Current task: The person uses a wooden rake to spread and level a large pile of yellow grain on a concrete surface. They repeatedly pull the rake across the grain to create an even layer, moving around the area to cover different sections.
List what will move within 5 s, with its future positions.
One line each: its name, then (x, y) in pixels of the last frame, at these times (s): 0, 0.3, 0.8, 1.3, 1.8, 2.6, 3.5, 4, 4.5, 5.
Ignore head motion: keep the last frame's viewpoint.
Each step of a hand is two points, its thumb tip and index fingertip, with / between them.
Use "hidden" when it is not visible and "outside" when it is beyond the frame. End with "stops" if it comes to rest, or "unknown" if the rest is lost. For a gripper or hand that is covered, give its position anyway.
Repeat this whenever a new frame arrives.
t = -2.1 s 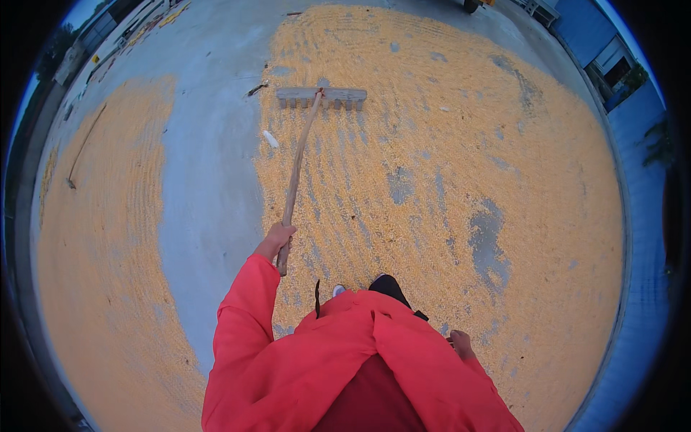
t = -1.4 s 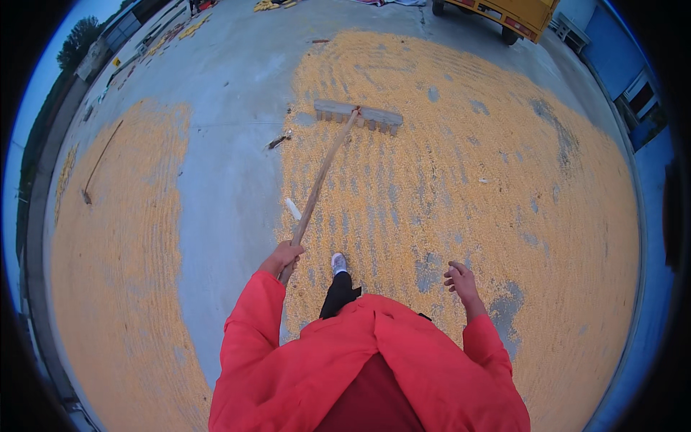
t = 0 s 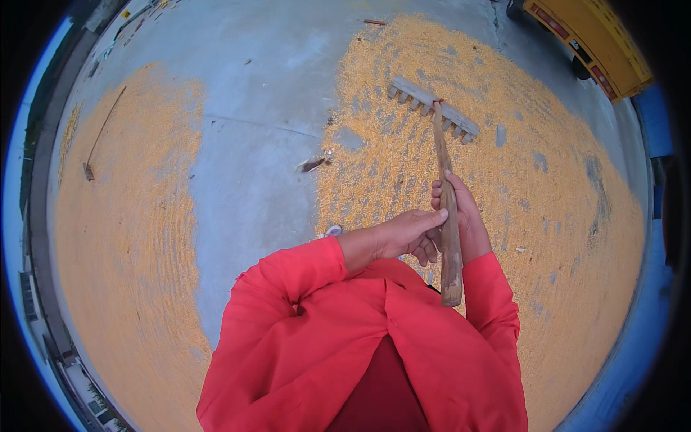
wooden rake: (444, 162) (410, 180) (359, 207) (328, 230) (353, 199) (466, 136) (537, 123) (583, 141) (603, 153) (617, 159)
left hand: (437, 212)/(442, 231) (382, 206)/(386, 220) (372, 249)/(368, 250) (336, 284)/(335, 285) (344, 251)/(342, 251) (420, 190)/(417, 189) (499, 148)/(494, 147) (546, 134)/(540, 137) (515, 61)/(514, 63) (586, 109)/(584, 111)
right hand: (447, 173)/(436, 183) (409, 229)/(409, 233) (332, 304)/(338, 298) (279, 390)/(285, 379) (267, 349)/(279, 339) (370, 193)/(380, 196) (478, 121)/(481, 136) (551, 145)/(548, 155) (586, 159)/(583, 166) (604, 162)/(601, 169)

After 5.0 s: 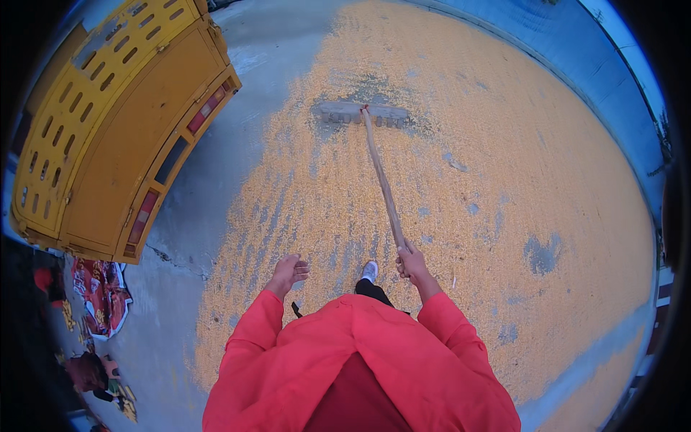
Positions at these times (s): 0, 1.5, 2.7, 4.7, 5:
wooden rake: (379, 168) (363, 24) outside outside outside
left hand: (293, 258)/(298, 259) (280, 84)/(280, 90) (310, 17)/(311, 20) outside outside
right hand: (400, 248)/(406, 239) (374, 52)/(378, 55) (369, 2)/(372, 5) outside outside

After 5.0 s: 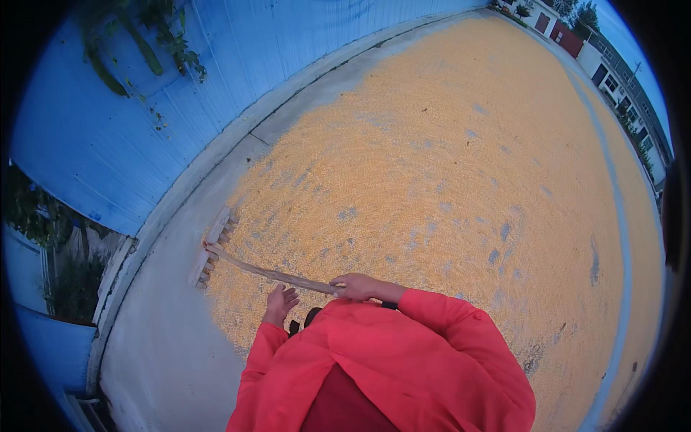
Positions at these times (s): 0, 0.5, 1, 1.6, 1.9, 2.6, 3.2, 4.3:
wooden rake: (257, 270) (247, 234) (260, 211) (323, 204) (357, 208) (333, 205) (266, 215) (236, 172)
left hand: (281, 284)/(288, 286) (262, 241)/(267, 245) (266, 226)/(268, 229) (344, 225)/(346, 230) (373, 236)/(375, 243) (338, 245)/(334, 252) (280, 243)/(275, 246) (222, 197)/(221, 197)
right hand: (337, 297)/(332, 285) (323, 239)/(324, 234) (325, 197)/(329, 193) (439, 240)/(439, 226) (467, 274)/(473, 263) (277, 308)/(294, 312) (155, 267)/(160, 275) (125, 161)/(122, 169)

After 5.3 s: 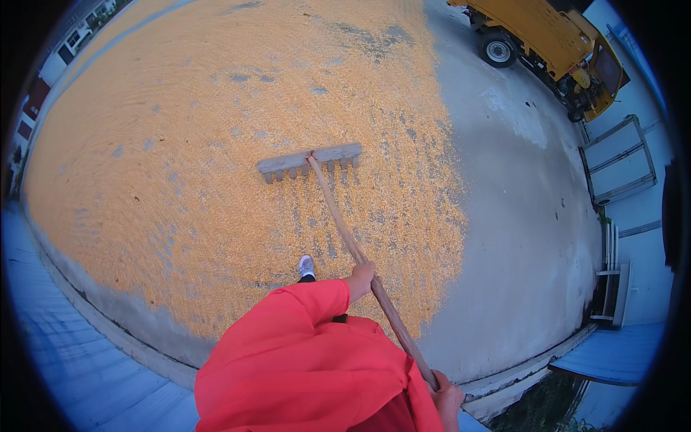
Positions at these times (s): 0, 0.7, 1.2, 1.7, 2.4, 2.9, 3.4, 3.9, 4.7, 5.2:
wooden rake: (345, 233) (312, 98) (307, 33) (296, 3) outside outside outside outside outside outside
left hand: (374, 266)/(372, 269) (358, 143)/(356, 148) (310, 80)/(316, 88) (265, 35)/(268, 38) (245, 26)/(246, 31) outside outside outside outside outside
right hand: (423, 385)/(436, 373) (368, 166)/(366, 164) (350, 64)/(348, 70) (316, 21)/(320, 27) outside outside outside outside outside outside

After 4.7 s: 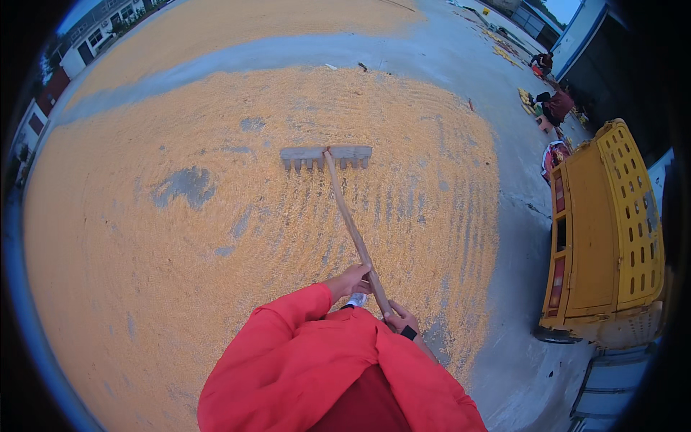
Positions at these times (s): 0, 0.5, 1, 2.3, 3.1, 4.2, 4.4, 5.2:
wooden rake: (344, 212) (375, 162) (372, 123) (314, 95) (250, 88) (232, 67) (230, 65) (156, 110)
left hand: (370, 268)/(371, 273) (361, 197)/(362, 202) (406, 136)/(406, 143) (341, 87)/(343, 89) (265, 83)/(267, 85) (245, 51)/(248, 51) (241, 50)/(244, 51) (167, 114)/(170, 114)
right hand: (383, 316)/(387, 303) (467, 242)/(466, 232) (497, 138)/(502, 135) (406, 38)/(403, 35) (305, 26)/(301, 24) outside outside (190, 60)/(187, 59)

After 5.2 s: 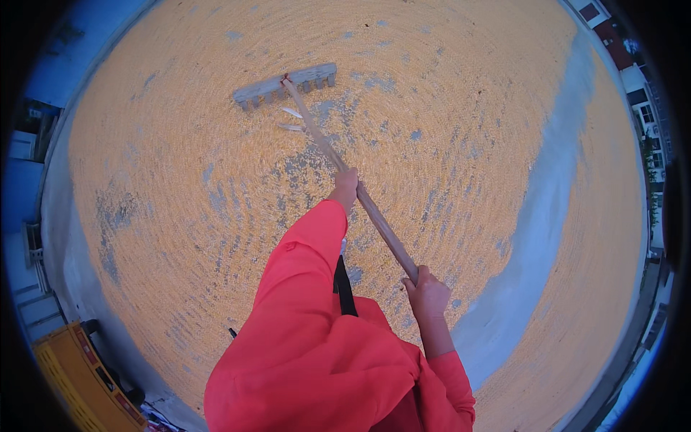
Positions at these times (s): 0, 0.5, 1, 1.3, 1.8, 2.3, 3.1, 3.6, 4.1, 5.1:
wooden rake: (329, 151) (351, 196) (400, 279) (381, 295) (242, 235) (167, 176) (130, 90) (120, 62) (115, 39) (102, 34)
left hand: (354, 170)/(354, 175) (377, 214)/(375, 219) (440, 293)/(438, 294) (435, 302)/(437, 305) (304, 237)/(306, 240) (221, 183)/(223, 186) (162, 98)/(165, 102) (137, 71)/(142, 74) (113, 126)/(117, 128) (96, 78)/(98, 80)
right hand: (407, 284)/(422, 277) (441, 339)/(452, 329) (512, 390)/(518, 388) (531, 379)/(536, 380) (394, 335)/(401, 321) (221, 230)/(227, 231) (150, 111)/(154, 112) (132, 74)/(136, 74) (131, 40)/(136, 39) (112, 32)/(116, 31)

